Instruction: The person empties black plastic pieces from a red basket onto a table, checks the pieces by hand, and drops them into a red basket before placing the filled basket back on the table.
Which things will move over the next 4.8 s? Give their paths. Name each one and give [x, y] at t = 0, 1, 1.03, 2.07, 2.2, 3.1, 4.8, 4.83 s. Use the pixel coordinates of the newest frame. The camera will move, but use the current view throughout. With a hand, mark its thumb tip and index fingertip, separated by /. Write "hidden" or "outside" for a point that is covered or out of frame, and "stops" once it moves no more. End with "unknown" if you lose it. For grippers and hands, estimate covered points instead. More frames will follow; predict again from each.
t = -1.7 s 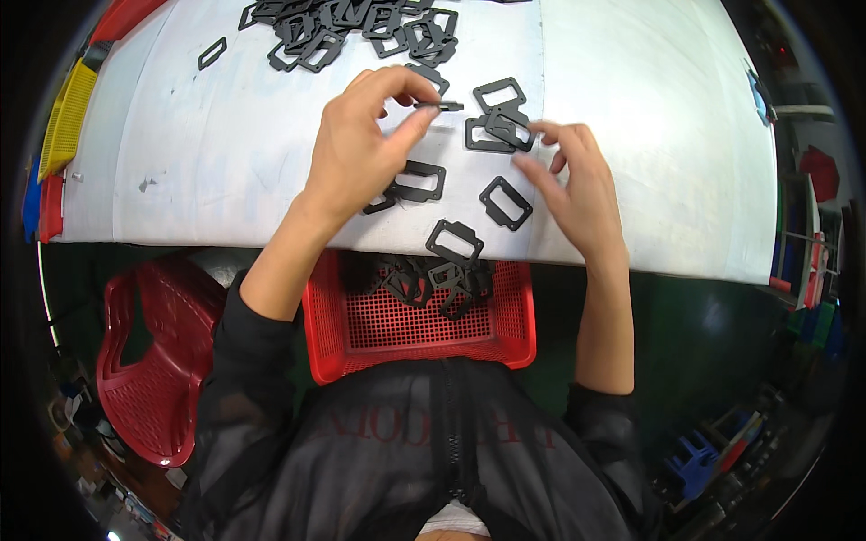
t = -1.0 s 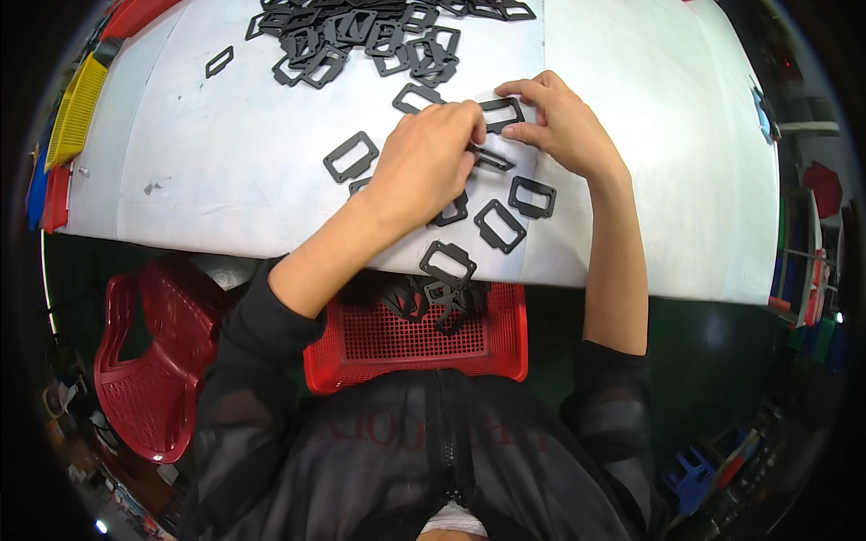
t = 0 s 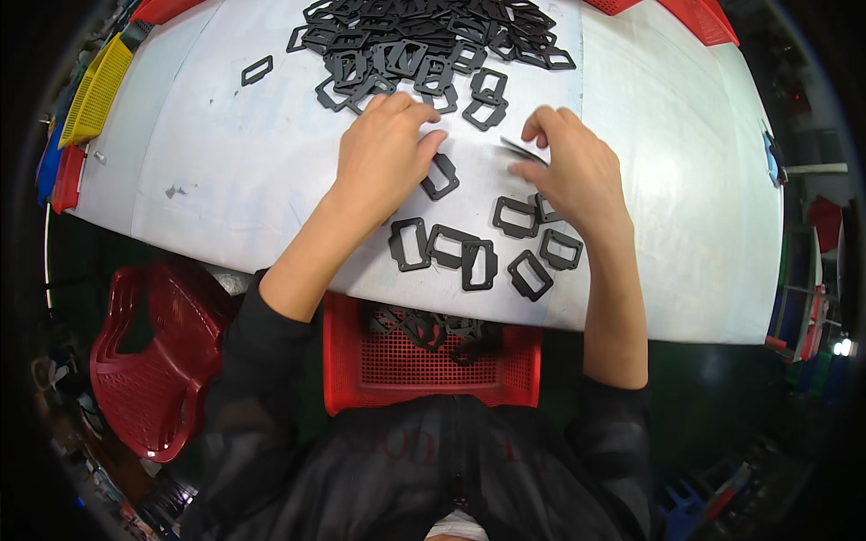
black plastic frame: hidden hidden hidden hidden hidden [511, 229] [549, 235] [552, 236]
left hand: [458, 129]/[442, 113] [460, 246]/[476, 225] [462, 264]/[478, 240] [416, 292]/[432, 278] [349, 112]/[369, 108] [443, 187]/[453, 140] [470, 236]/[480, 212] [480, 231]/[490, 206]
right hand: [519, 161]/[538, 139] [565, 230]/[560, 205] [555, 241]/[555, 215] [465, 377]/[472, 351] [474, 345]/[484, 325] [528, 217]/[542, 164] [542, 236]/[556, 210] [546, 231]/[562, 205]

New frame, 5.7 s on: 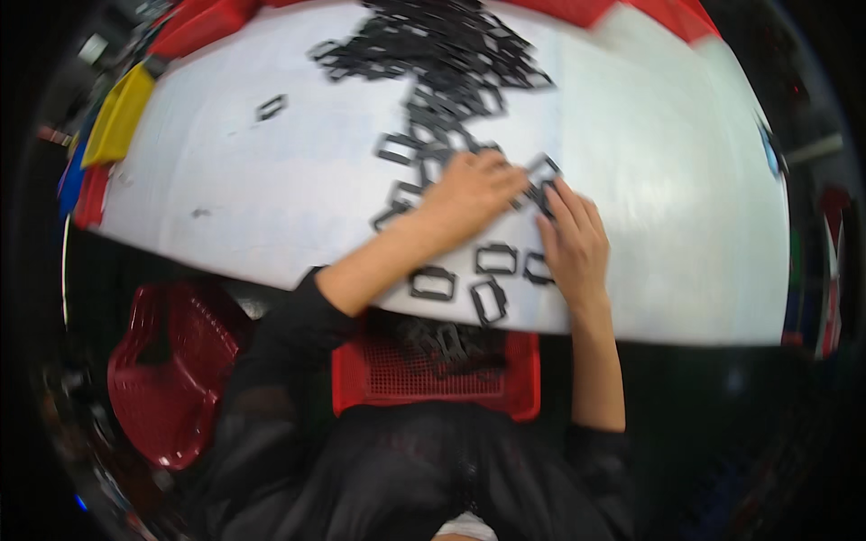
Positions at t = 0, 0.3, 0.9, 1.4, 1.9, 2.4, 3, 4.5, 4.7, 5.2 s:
black plastic frame: hidden hidden hidden hidden hidden hidden hidden [416, 205] [421, 199] [411, 236]
left hand: [502, 205]/[524, 180] [585, 197]/[581, 190] [563, 182]/[558, 182] [567, 198]/[560, 199] [527, 213]/[531, 202] [522, 167]/[521, 141] [488, 171]/[489, 151] [409, 257]/[410, 241] [416, 209]/[411, 178] [408, 204]/[407, 173]
right hand: [546, 218]/[552, 189] [590, 202]/[596, 200] [463, 172]/[463, 154] [502, 157]/[492, 131] [556, 170]/[542, 136] [564, 189]/[572, 165] [541, 165]/[544, 147] [476, 264]/[479, 246] [461, 212]/[486, 189] [446, 198]/[477, 169]

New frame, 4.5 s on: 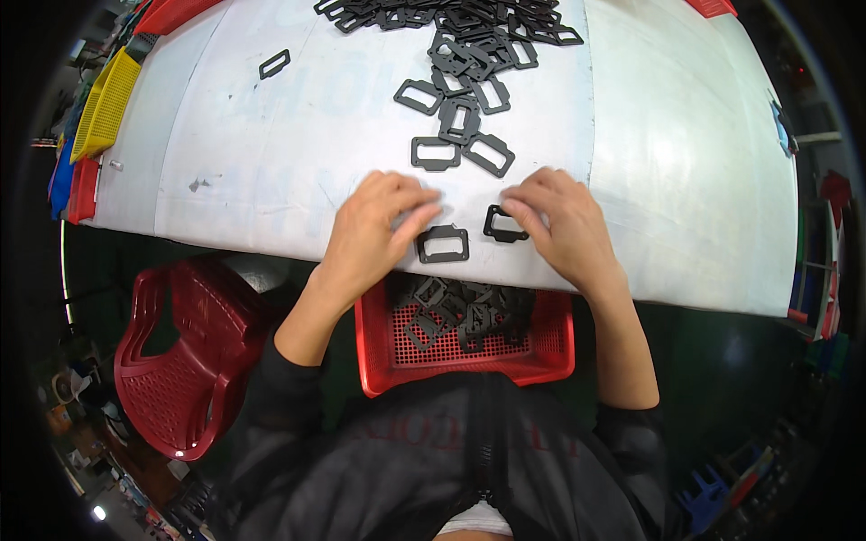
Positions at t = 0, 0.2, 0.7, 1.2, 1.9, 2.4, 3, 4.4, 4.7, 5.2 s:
black plastic frame: [436, 153] [440, 146] [431, 187] [431, 187] [431, 187] hidden hidden hidden hidden hidden
black plastic frame: [489, 154] [494, 150] hidden hidden [526, 185] hidden hidden hidden hidden hidden
black plastic frame: hidden hidden hidden hidden hidden hidden hidden [459, 135] [444, 174] [443, 178]
black plastic frame: hidden hidden hidden hidden hidden hidden hidden [539, 163] [524, 209] [522, 211]
left hand: [432, 210]/[431, 193] [434, 159]/[427, 125] [425, 153]/[421, 120] [423, 115]/[407, 97] [470, 137]/[461, 109] [457, 265]/[468, 207] [465, 100]/[458, 55] [458, 163]/[460, 128] [429, 151]/[434, 132] [486, 111]/[477, 80]
right hand: [505, 215]/[505, 196] [482, 160]/[508, 134] [468, 145]/[499, 112] [489, 178]/[489, 151] [532, 153]/[544, 127] [479, 270]/[486, 208] [470, 85]/[470, 47] [548, 170]/[550, 150] [536, 214]/[543, 197] [541, 200]/[550, 186]

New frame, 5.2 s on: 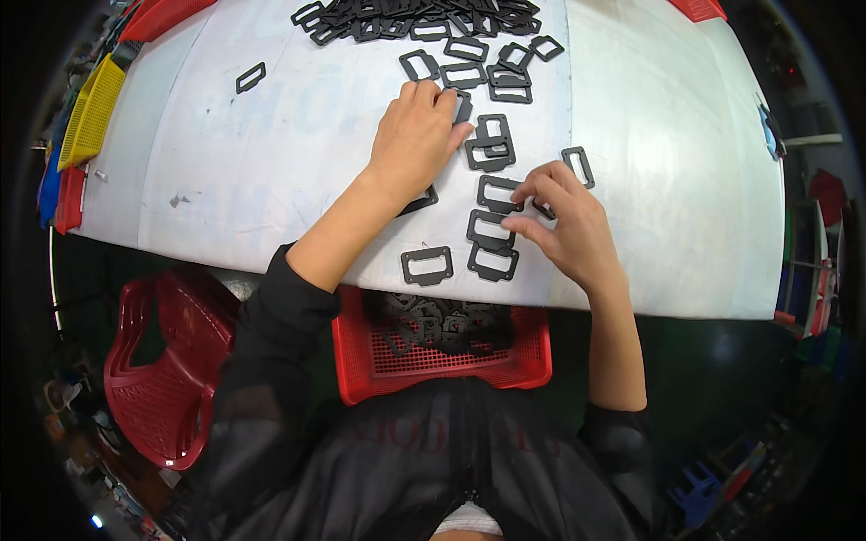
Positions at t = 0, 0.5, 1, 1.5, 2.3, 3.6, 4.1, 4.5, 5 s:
black plastic frame: [250, 78] [250, 78] [250, 78] [257, 75] [348, 138] hidden hidden hidden hidden
black plastic frame: hidden hidden hidden hidden hidden hidden [449, 205] [444, 242] [462, 264]
black plastic frame: hidden hidden hidden hidden hidden hidden [432, 177] [407, 219] [406, 263]
left hand: [461, 124]/[453, 92] [414, 79]/[407, 53] [389, 70]/[385, 61] [253, 70]/[245, 54] [356, 89]/[360, 70] [503, 132]/[462, 45] [416, 216]/[424, 180] [399, 240]/[402, 197] [422, 179]/[427, 151]
right hand: [516, 215]/[525, 201] [472, 166]/[485, 149] [507, 130]/[513, 125] [573, 212]/[587, 184] [581, 162]/[582, 146] [490, 36]/[484, 18] [532, 207]/[529, 180] [453, 291]/[453, 237] [483, 201]/[485, 172]

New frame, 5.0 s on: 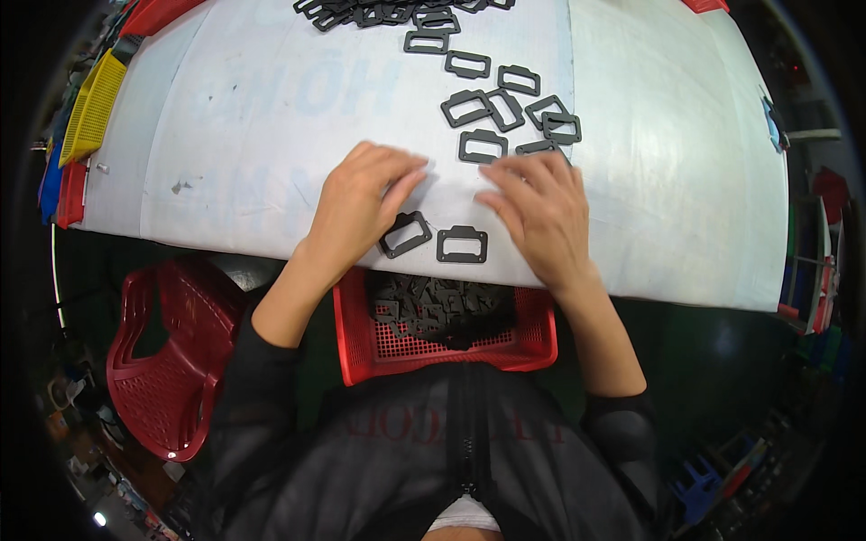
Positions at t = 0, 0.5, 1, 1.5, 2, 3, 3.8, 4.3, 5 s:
black plastic frame: [465, 108] [427, 168] [417, 200] stops
black plastic frame: [483, 146] [486, 146] [457, 159] stops
left hand: [423, 160]/[428, 132] [415, 156]/[416, 145] [456, 79]/[461, 64] [424, 48]/[433, 31] [473, 153]/[464, 121] [531, 192]/[534, 159] [497, 179]/[497, 169] [522, 204]/[524, 180] [398, 158]/[394, 143]
right hand: [484, 183]/[487, 152] [505, 165]/[501, 153] [498, 126]/[512, 111] [494, 118]/[482, 101] [518, 101]/[524, 69] [577, 170]/[585, 144] [530, 167]/[534, 134] [555, 179]/[558, 144] [544, 213]/[567, 181]

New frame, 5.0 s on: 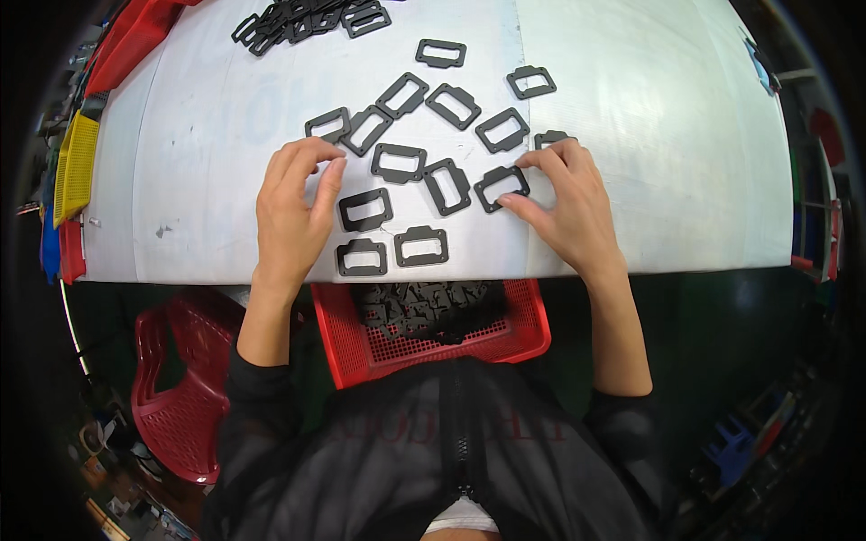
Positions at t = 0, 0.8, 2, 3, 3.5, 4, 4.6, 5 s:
black plastic frame: hidden hidden hidden [447, 207] [468, 255] [478, 229] stops
black plastic frame: hidden hidden hidden [393, 187] [395, 189] [425, 239] [418, 236] [418, 236]
black plastic frame: hidden hidden hidden hidden hidden [385, 192] [410, 204] [437, 209]
black plastic frame: hidden hidden hidden [482, 123] [482, 123] [482, 126] [483, 125] [497, 166]
left hand: [343, 171]/[337, 157] [350, 268]/[348, 237] [291, 3]/outside [360, 208]/[361, 162] [391, 218]/[391, 195] [417, 242]/[416, 224] [388, 204]/[390, 189] [424, 208]/[431, 186]
right hand: [509, 197]/[529, 158] [496, 239]/[510, 180] outside [439, 277]/[441, 226] [477, 257]/[473, 238] [497, 146]/[503, 123] [482, 142]/[489, 107] [510, 159]/[513, 145]

